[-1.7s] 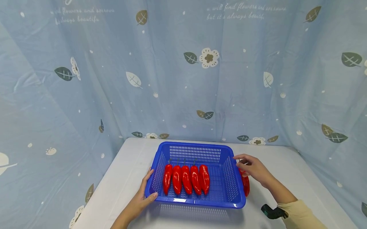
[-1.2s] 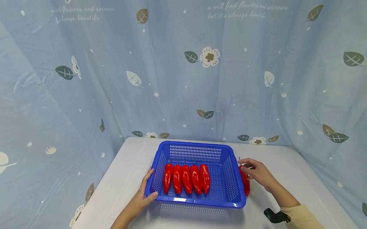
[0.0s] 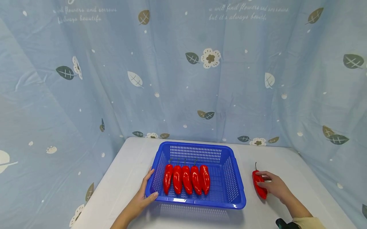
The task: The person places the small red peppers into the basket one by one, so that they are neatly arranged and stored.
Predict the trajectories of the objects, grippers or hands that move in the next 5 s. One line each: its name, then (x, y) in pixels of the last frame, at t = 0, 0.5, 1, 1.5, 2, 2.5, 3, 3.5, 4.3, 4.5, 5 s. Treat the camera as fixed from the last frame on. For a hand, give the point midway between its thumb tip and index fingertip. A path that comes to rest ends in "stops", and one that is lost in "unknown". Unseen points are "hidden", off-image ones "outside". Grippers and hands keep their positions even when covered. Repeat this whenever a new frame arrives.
small red pepper: (259, 184) (265, 186) (264, 186) (263, 186) (261, 186) (259, 185) (257, 185) (254, 183) (250, 180) (247, 177) (238, 174)
right hand: (258, 181) (264, 182) (264, 182) (263, 182) (261, 182) (258, 181) (256, 180) (253, 178) (249, 175) (246, 172) (237, 169)

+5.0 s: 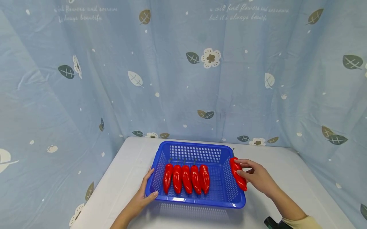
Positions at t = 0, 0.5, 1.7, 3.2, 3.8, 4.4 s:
small red pepper: (238, 174) (231, 171) (219, 162) (215, 172) (215, 174) (214, 178)
right hand: (236, 168) (229, 166) (217, 157) (211, 169) (210, 172) (209, 176)

